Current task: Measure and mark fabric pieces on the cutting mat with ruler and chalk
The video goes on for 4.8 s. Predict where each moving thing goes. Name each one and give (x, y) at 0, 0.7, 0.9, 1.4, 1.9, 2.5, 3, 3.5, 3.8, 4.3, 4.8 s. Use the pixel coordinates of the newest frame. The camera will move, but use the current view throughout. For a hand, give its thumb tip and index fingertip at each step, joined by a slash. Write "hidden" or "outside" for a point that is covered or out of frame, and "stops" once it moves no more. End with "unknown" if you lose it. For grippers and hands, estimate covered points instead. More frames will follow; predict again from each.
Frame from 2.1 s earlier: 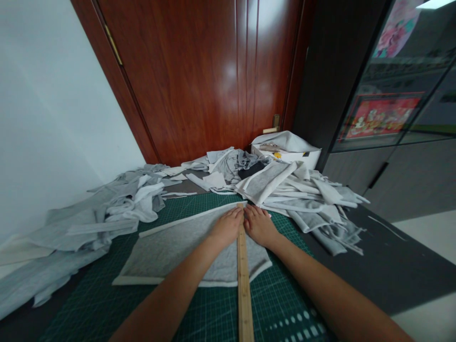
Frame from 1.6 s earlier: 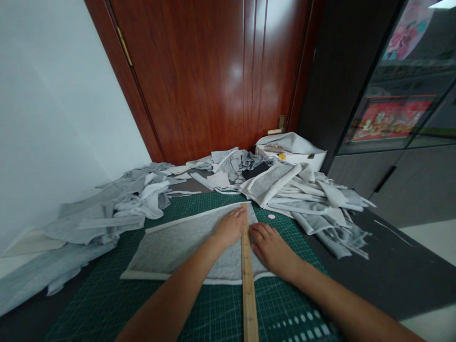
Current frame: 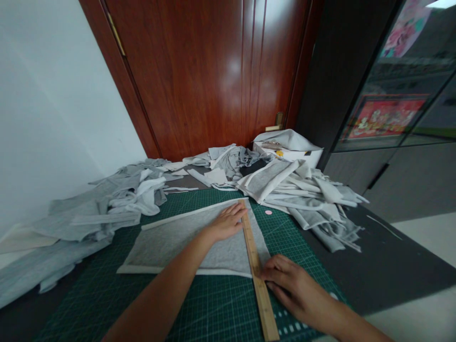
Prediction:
pink round tailor's chalk: (269, 212) (269, 212) (269, 212) (269, 212) (268, 208) (247, 199) (246, 199) (246, 202) (248, 208) (251, 220) (257, 242)
right hand: (273, 285)/(257, 282) (274, 285)/(256, 285) (274, 285)/(256, 285) (275, 231)/(266, 226) (267, 211)/(267, 209) (248, 199)/(245, 199) (248, 197)/(245, 198) (248, 199)/(247, 201) (249, 204)/(248, 207) (254, 219)/(251, 221) (260, 242)/(257, 244)

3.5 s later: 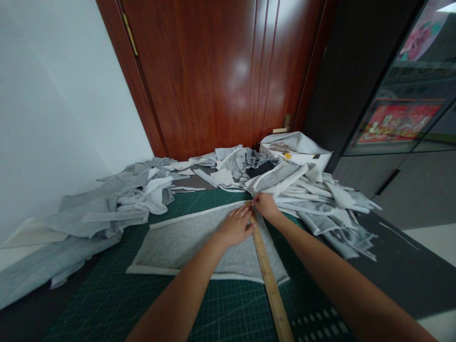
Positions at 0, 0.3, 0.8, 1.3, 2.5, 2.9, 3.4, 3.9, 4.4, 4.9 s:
pink round tailor's chalk: (253, 203) (255, 210) (259, 222) (266, 245) (254, 201) (254, 205) (258, 223) (258, 219) (263, 235) (283, 268)
right hand: (255, 201)/(254, 203) (257, 206)/(255, 208) (262, 221)/(259, 223) (269, 245)/(266, 247) (255, 202)/(253, 202) (255, 204)/(254, 204) (261, 222)/(259, 223) (261, 219)/(259, 220) (265, 233)/(263, 235) (285, 266)/(282, 267)

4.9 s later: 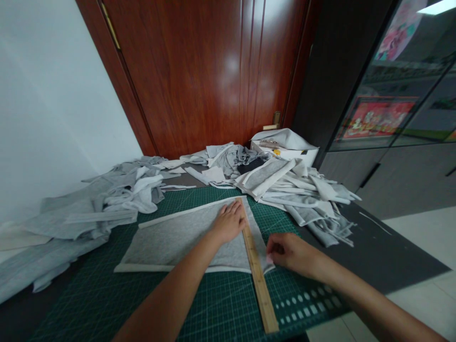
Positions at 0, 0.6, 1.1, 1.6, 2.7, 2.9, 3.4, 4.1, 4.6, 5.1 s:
wooden ruler: (254, 261) (254, 261) (255, 262) (253, 262) (230, 263) (226, 264) (226, 263) (226, 264) (230, 265) (223, 267)
pink round tailor's chalk: (269, 259) (255, 211) (270, 218) stops
left hand: (245, 219)/(244, 206) (244, 219)/(243, 207) (245, 223)/(243, 205) (245, 226)/(248, 206) (229, 229)/(227, 212) (226, 230)/(224, 213) (225, 230)/(223, 214) (228, 230)/(224, 214) (231, 233)/(228, 217) (224, 236)/(223, 219)
right hand: (272, 257)/(268, 258) (255, 212)/(247, 201) (244, 200)/(241, 197) (244, 199)/(241, 196) (241, 200)/(239, 196) (240, 201)/(238, 196) (238, 223)/(235, 215) (255, 225)/(250, 225) (257, 223)/(257, 224) (257, 223)/(258, 223)

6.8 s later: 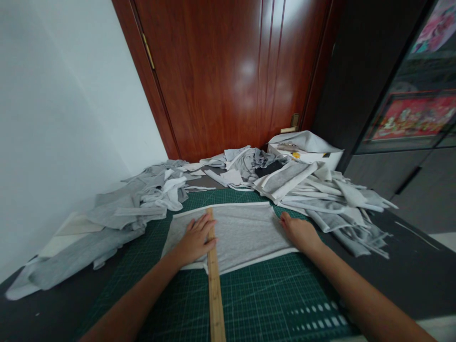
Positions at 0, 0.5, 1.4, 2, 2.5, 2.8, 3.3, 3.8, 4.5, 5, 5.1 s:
wooden ruler: (214, 270) (205, 271) (195, 274) (196, 274) (196, 274) (197, 273) (198, 272) (213, 273) (234, 275) (232, 272) (232, 271)
gray fabric piece with white edges: (228, 237) (229, 237) (226, 237) (227, 237) (227, 237) (228, 237) (228, 237) (253, 239) stops
pink round tailor's chalk: hidden hidden hidden hidden (265, 214) (258, 235) stops
left hand: (212, 239)/(216, 224) (207, 243)/(212, 226) (199, 248)/(205, 230) stops
right hand: (282, 222)/(284, 222) (284, 221)/(286, 221) (293, 218)/(294, 217) (307, 224)/(300, 221) (269, 214)/(263, 209) (272, 213)/(278, 216) (278, 216)/(273, 211) (292, 211)/(287, 208) (233, 222)/(225, 223) (230, 225)/(223, 223) (230, 225)/(222, 223)

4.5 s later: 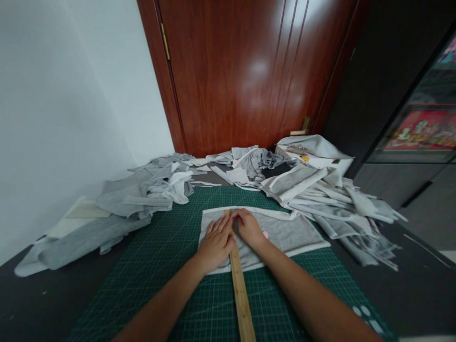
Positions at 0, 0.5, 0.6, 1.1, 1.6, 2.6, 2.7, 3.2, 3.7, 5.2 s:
left hand: (231, 238)/(234, 220) (216, 225)/(222, 222) (216, 221)/(221, 220) (216, 219)/(217, 209) (222, 234)/(226, 234) (229, 273)/(230, 278) (230, 274)/(231, 279) (228, 269)/(234, 266) (226, 263)/(242, 253) (218, 258)/(235, 243)
right hand: (239, 220)/(230, 220) (236, 222)/(228, 220) (235, 223)/(228, 219) (230, 223)/(223, 219) (231, 221)/(225, 216) (224, 218)/(223, 211) (224, 216)/(223, 209) (224, 213)/(222, 209) (246, 255)/(240, 257) (238, 216)/(230, 212)

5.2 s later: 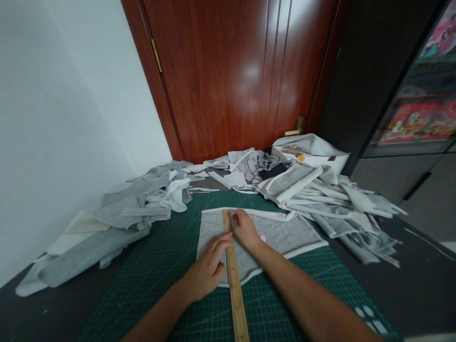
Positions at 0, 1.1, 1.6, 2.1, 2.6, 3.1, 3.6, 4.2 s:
wooden ruler: (233, 271) (217, 274) (216, 276) (211, 276) (211, 275) (211, 272) stops
left hand: (218, 265)/(234, 249) (216, 244)/(219, 227) (215, 245)/(219, 227) (213, 246)/(219, 227) (213, 244)/(218, 226) (212, 238)/(217, 222) (212, 239)/(217, 223) (211, 236)/(214, 221)
right hand: (236, 221)/(228, 217) (238, 226)/(229, 212) (238, 226)/(229, 212) (238, 225)/(230, 212) (239, 225)/(229, 214) (236, 226)/(226, 219) (241, 222)/(233, 216) (265, 240)/(259, 235)

